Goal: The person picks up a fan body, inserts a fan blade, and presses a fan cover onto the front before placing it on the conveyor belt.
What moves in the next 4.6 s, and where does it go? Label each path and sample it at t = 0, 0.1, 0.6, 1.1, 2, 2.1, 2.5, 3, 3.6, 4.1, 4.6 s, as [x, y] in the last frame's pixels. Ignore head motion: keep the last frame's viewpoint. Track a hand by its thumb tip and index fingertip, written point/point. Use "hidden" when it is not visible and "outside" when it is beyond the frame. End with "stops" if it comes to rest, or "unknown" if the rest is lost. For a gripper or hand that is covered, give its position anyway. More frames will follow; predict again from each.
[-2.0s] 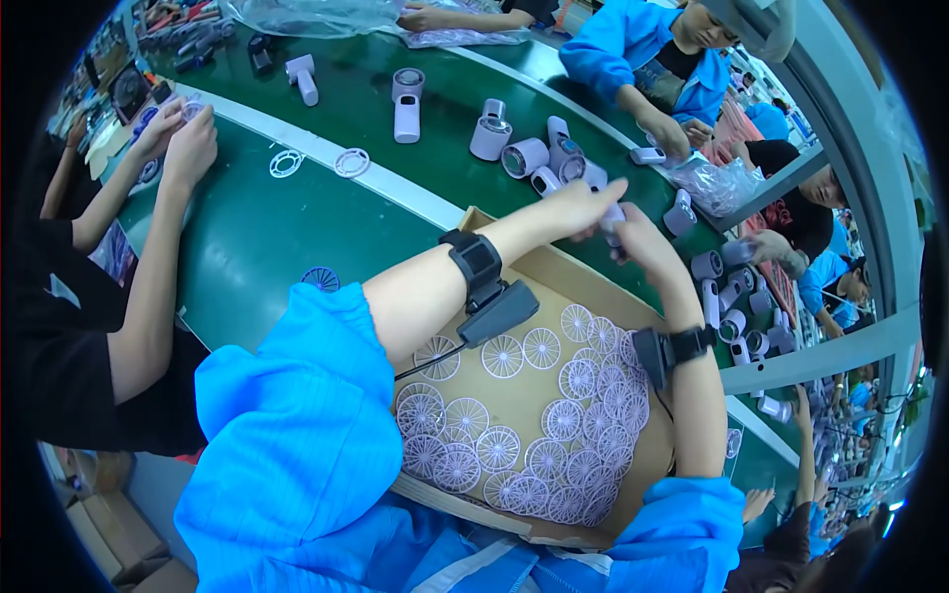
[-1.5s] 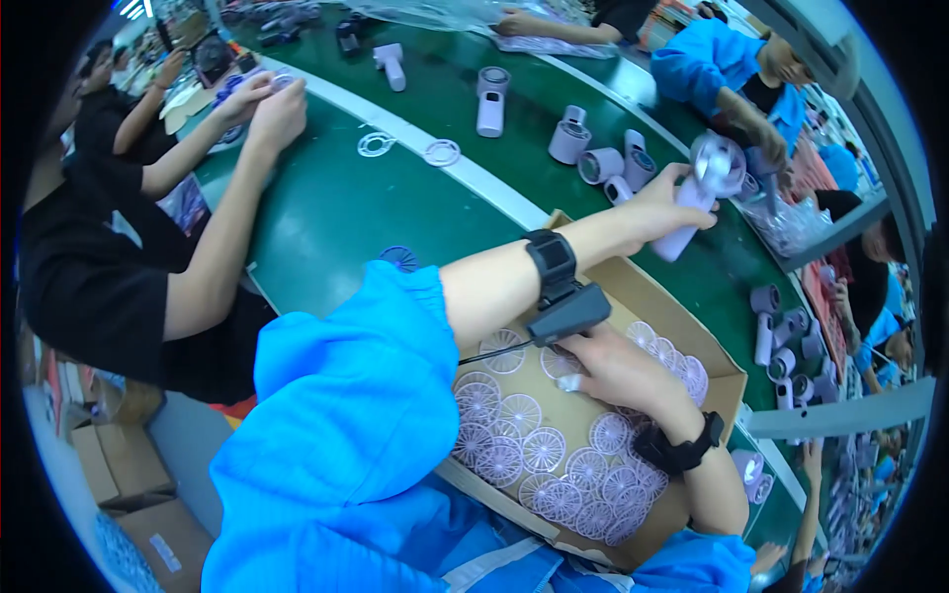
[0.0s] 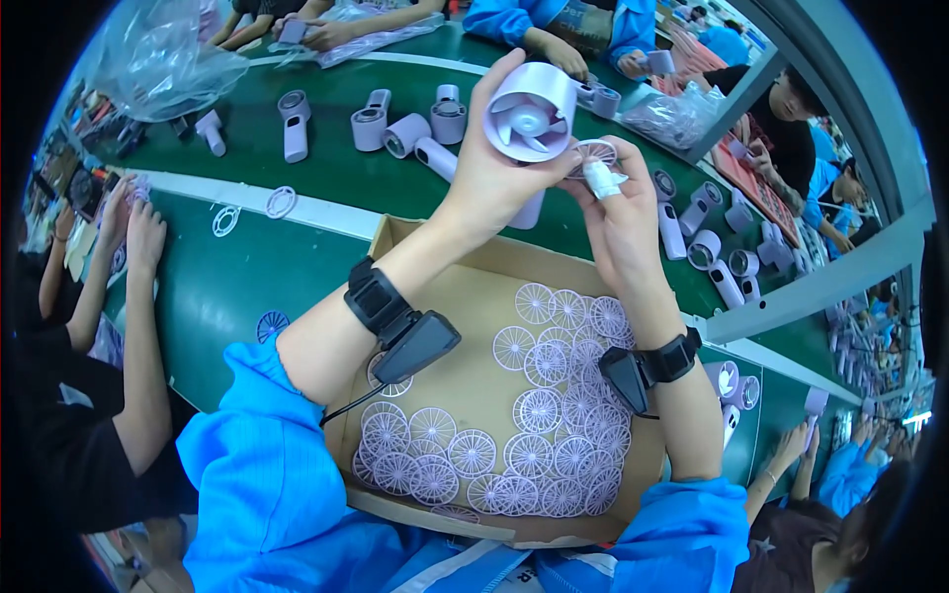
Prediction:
lilac handheld fan: [528, 136] [535, 137] [532, 140] [578, 171] [596, 182] [596, 182] [594, 191] [499, 166] [437, 131] stops
lilac handheld fan: [667, 216] [667, 216] [667, 216] [667, 216] hidden hidden hidden [619, 191] [503, 143] [496, 150] [499, 158]
round spoked fan cover: [592, 160] [595, 163] [584, 177] [581, 153] [588, 151] [589, 153] [587, 162] [457, 154] hidden hidden hidden
round spoked fan cover: [535, 302] [535, 302] [535, 302] [535, 302] [535, 302] [535, 302] [535, 302] [535, 302] [535, 302] [514, 311] [484, 338]
left hand: [574, 161]/[516, 58] [575, 163]/[519, 58] [574, 164]/[529, 66] [569, 186]/[557, 95] [585, 182]/[579, 115] [585, 179]/[581, 114] [576, 161]/[587, 119] [520, 160]/[512, 130] [546, 156]/[543, 156] [520, 129]/[490, 107] [522, 138]/[489, 105]
right hand: [594, 165]/[590, 138] [597, 166]/[590, 137] [616, 175]/[575, 145] [571, 189]/[580, 149] [587, 168]/[623, 110] [587, 170]/[614, 112] [598, 166]/[599, 123] [613, 174]/[607, 166] [549, 195]/[533, 186] [541, 314]/[524, 290] [519, 342]/[479, 311]

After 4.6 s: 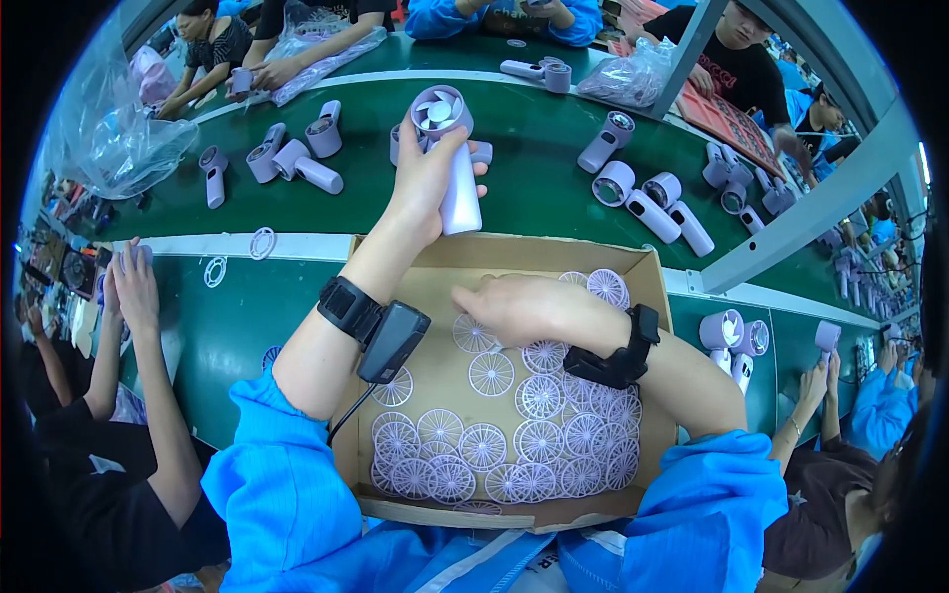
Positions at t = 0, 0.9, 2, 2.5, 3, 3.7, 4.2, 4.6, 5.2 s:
lilac handheld fan: [449, 156] [456, 151] [475, 146] [495, 133] [489, 134] [542, 163] [435, 165] [406, 156] [406, 156]
lilac handheld fan: [678, 211] [678, 211] [678, 211] [678, 211] [678, 211] [678, 211] [678, 211] [575, 175] [319, 176]
round spoked fan cover: [476, 332] [471, 319] [536, 125] [526, 120] [525, 123] [520, 126] [417, 145] hidden hidden
left hand: [467, 131]/[432, 107] [468, 134]/[427, 105] [511, 149]/[459, 80] [518, 166]/[495, 84] [518, 165]/[495, 86] [507, 133]/[508, 89] [469, 164]/[450, 129] [515, 203]/[502, 210] [497, 122]/[510, 134]
right hand: [511, 329]/[467, 307] [481, 322]/[454, 314] [530, 160]/[537, 109] [527, 158]/[529, 110] [526, 160]/[526, 112] [539, 118]/[527, 88] [596, 177]/[593, 166] [564, 222]/[572, 198] [539, 330]/[508, 293]

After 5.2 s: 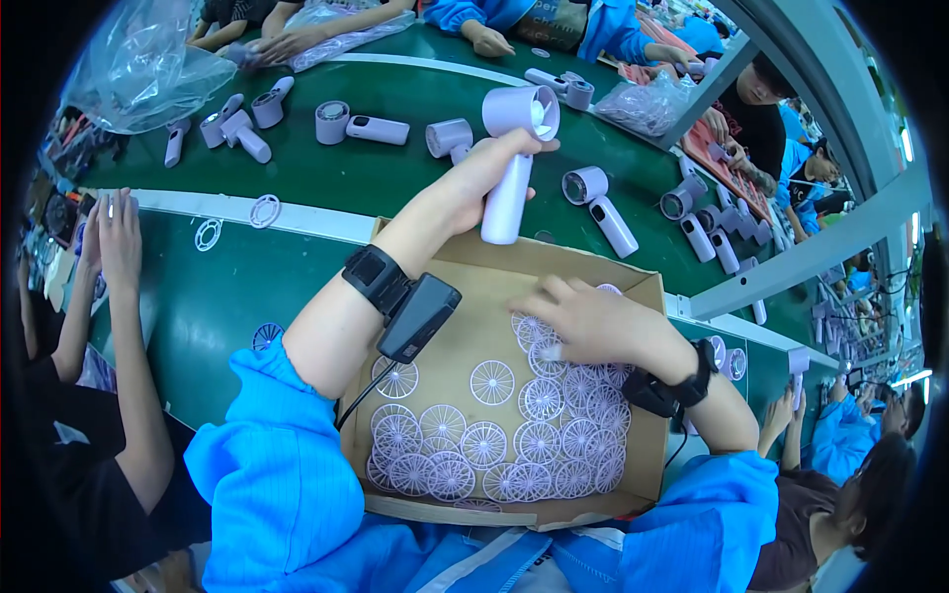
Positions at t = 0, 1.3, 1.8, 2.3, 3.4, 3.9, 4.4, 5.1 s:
lilac handheld fan: [515, 156] [630, 159] [576, 157] [599, 187] [591, 196] [614, 208] [466, 128] [466, 128]
lilac handheld fan: hidden hidden hidden hidden hidden hidden [634, 197] [498, 152]
round spoked fan cover: [537, 332] [612, 192] [599, 173] [599, 171] [596, 164] [616, 186] hidden hidden
round spoked fan cover: [526, 319] [498, 298] stops
left hand: [538, 132]/[541, 145] [593, 189]/[535, 72] [577, 175]/[523, 92] [576, 211]/[575, 129] [588, 215]/[581, 137] [599, 178]/[613, 147] [511, 185]/[507, 153] [524, 147]/[524, 155]
right hand: [545, 337]/[519, 298] [608, 193]/[615, 172] [586, 207]/[595, 170] [588, 202]/[609, 163] [598, 192]/[602, 153] [629, 178]/[621, 144] [634, 197]/[624, 175] [562, 252]/[534, 218]

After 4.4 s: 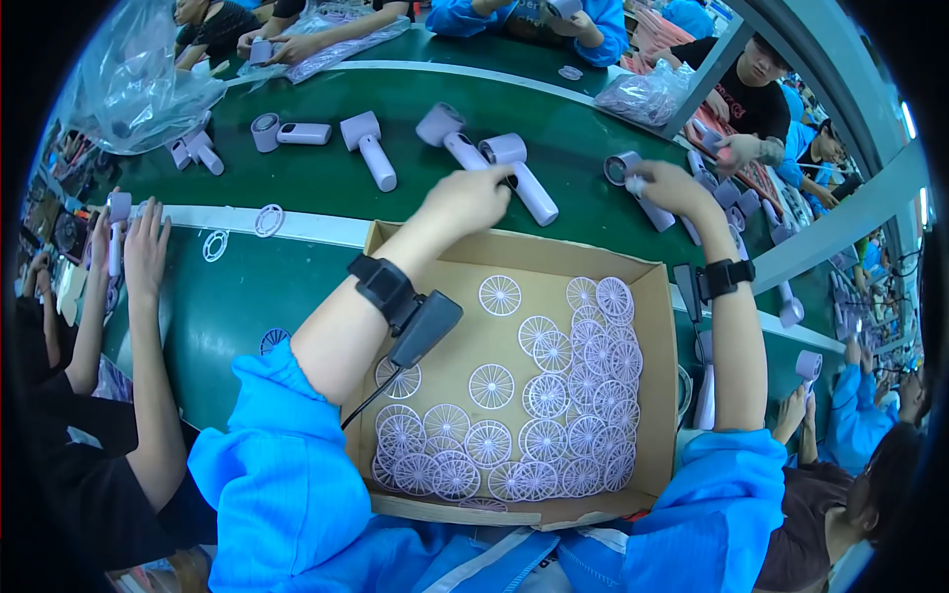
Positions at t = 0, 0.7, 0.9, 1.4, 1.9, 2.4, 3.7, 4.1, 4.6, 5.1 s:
lilac handheld fan: [638, 187] [495, 149] [494, 140] [492, 123] [505, 129] [537, 162] [537, 179] [489, 178] stops
lilac handheld fan: [519, 176] [519, 176] [519, 176] [519, 176] [519, 176] [519, 176] [519, 176] [427, 148] [468, 87] [496, 145]
round spoked fan cover: [500, 295] [500, 295] [495, 297] [553, 160] [565, 156] [563, 136] [555, 139] [469, 143] stops
round spoked fan cover: [538, 335] [538, 335] [538, 335] [538, 335] [538, 335] [538, 335] [538, 335] [538, 335] [532, 334] [512, 337]
left hand: [509, 181]/[504, 149] [518, 142]/[520, 150] [523, 143]/[500, 130] [520, 130]/[461, 73] [548, 147]/[493, 55] [549, 174]/[526, 91] [546, 142]/[550, 122] [446, 180]/[434, 174] [473, 134]/[457, 118] [523, 129]/[452, 80]
right hand: [637, 186]/[626, 165] [559, 245]/[531, 213] [510, 319]/[482, 289] [541, 198]/[534, 178] [585, 149]/[560, 131] [559, 166]/[574, 126] [598, 133]/[578, 127] [545, 287]/[531, 280] [553, 331]/[520, 308] [537, 328]/[515, 312]

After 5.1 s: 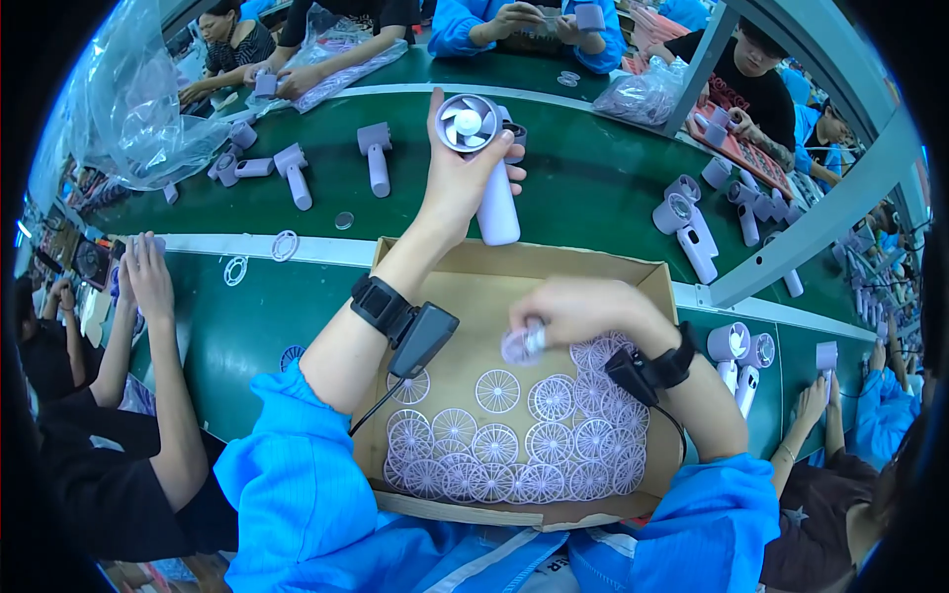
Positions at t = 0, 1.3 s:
lilac handheld fan: [482, 160] [509, 154]
round spoked fan cover: [522, 345] [574, 187]
left hand: [517, 142]/[448, 99] [563, 175]/[510, 86]
right hand: [546, 336]/[525, 321] [598, 185]/[565, 164]

